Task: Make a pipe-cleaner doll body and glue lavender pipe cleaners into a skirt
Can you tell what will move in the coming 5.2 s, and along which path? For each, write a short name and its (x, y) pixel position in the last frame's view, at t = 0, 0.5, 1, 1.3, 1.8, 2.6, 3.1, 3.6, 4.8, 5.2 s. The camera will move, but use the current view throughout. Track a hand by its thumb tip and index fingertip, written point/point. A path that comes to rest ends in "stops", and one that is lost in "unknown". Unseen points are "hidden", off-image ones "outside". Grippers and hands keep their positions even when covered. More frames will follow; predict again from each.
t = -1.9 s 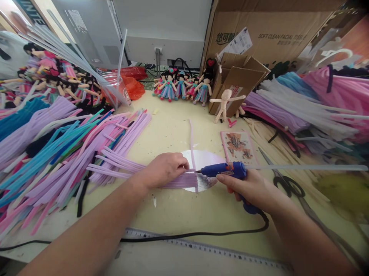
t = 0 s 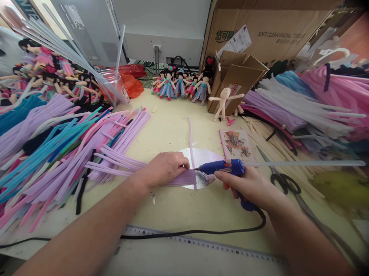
blue hot glue gun: (229, 167) (229, 168) (229, 167) (228, 167) (228, 167) (228, 168) (228, 167) (228, 168) (238, 162) (238, 163)
lavender pipe cleaner: hidden hidden hidden hidden hidden hidden hidden hidden (126, 111) (122, 95)
left hand: (185, 168)/(187, 171) (185, 167)/(187, 171) (185, 167)/(186, 171) (186, 170)/(187, 172) (186, 169)/(188, 172) (186, 170)/(187, 171) (186, 169)/(187, 172) (187, 170)/(188, 171) (127, 126)/(126, 126) (116, 101)/(118, 100)
right hand: (215, 172)/(223, 181) (215, 173)/(220, 180) (215, 172)/(220, 179) (215, 173)/(220, 181) (215, 173)/(221, 182) (214, 173)/(222, 183) (214, 173)/(223, 184) (213, 173)/(224, 187) (224, 162)/(225, 174) (225, 164)/(223, 174)

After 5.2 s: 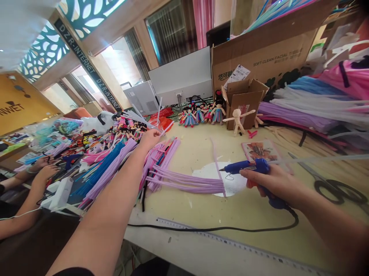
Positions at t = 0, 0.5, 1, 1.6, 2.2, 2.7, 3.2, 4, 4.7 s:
lavender pipe cleaner: (163, 133) (198, 166) (183, 170) (179, 176) stops
left hand: (159, 137)/(160, 136) (196, 164)/(198, 166) (213, 174)/(213, 177) (207, 176)/(207, 179) (210, 176)/(210, 180) stops
right hand: (242, 170)/(244, 179) (241, 171)/(243, 178) (238, 175)/(244, 183) (238, 178)/(248, 187) (237, 178)/(249, 187) stops

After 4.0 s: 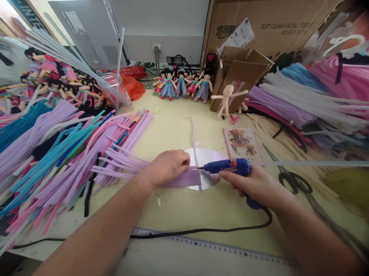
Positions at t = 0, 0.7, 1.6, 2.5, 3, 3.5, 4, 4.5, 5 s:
lavender pipe cleaner: (148, 163) (148, 164) (148, 164) (148, 164) (148, 163) (151, 164) (154, 168) hidden hidden
lavender pipe-cleaner skirt panel: (177, 180) (177, 180) (177, 180) (177, 180) (177, 180) (162, 177) (156, 181) (170, 180) (164, 183)
left hand: (185, 165)/(186, 168) (186, 167)/(186, 170) (186, 166)/(186, 170) (187, 167)/(187, 170) (187, 167)/(186, 170) (151, 162)/(143, 165) (153, 165)/(153, 166) (166, 183)/(177, 169) (166, 175)/(171, 162)
right hand: (220, 172)/(231, 182) (220, 170)/(232, 181) (219, 170)/(225, 179) (219, 171)/(227, 181) (218, 173)/(226, 182) (218, 171)/(223, 179) (218, 172)/(225, 180) stops

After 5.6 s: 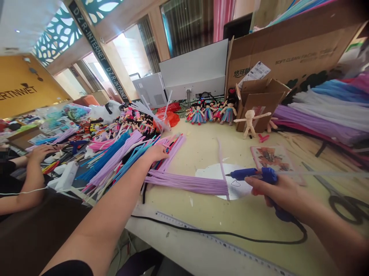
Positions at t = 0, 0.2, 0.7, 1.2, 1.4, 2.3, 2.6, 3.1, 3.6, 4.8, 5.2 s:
lavender pipe cleaner: hidden hidden (167, 148) (164, 149) (165, 148) (188, 168) (180, 165) (178, 167) (178, 173) stops
left hand: (169, 156)/(164, 158) (169, 158)/(164, 160) (164, 157)/(165, 157) (163, 153)/(162, 154) (162, 153)/(161, 155) (186, 166)/(187, 165) (211, 174)/(212, 173) (210, 166)/(208, 169) (212, 175)/(217, 179) stops

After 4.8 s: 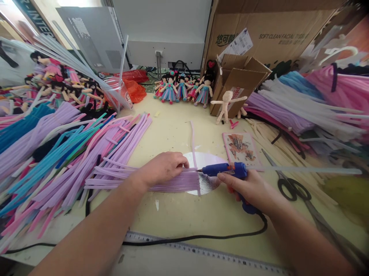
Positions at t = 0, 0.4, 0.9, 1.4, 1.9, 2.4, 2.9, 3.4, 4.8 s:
left hand: (182, 167)/(187, 170) (182, 167)/(187, 171) (182, 168)/(188, 171) (181, 168)/(188, 172) (181, 168)/(188, 172) (182, 169)/(188, 172) (188, 171)/(192, 173) stops

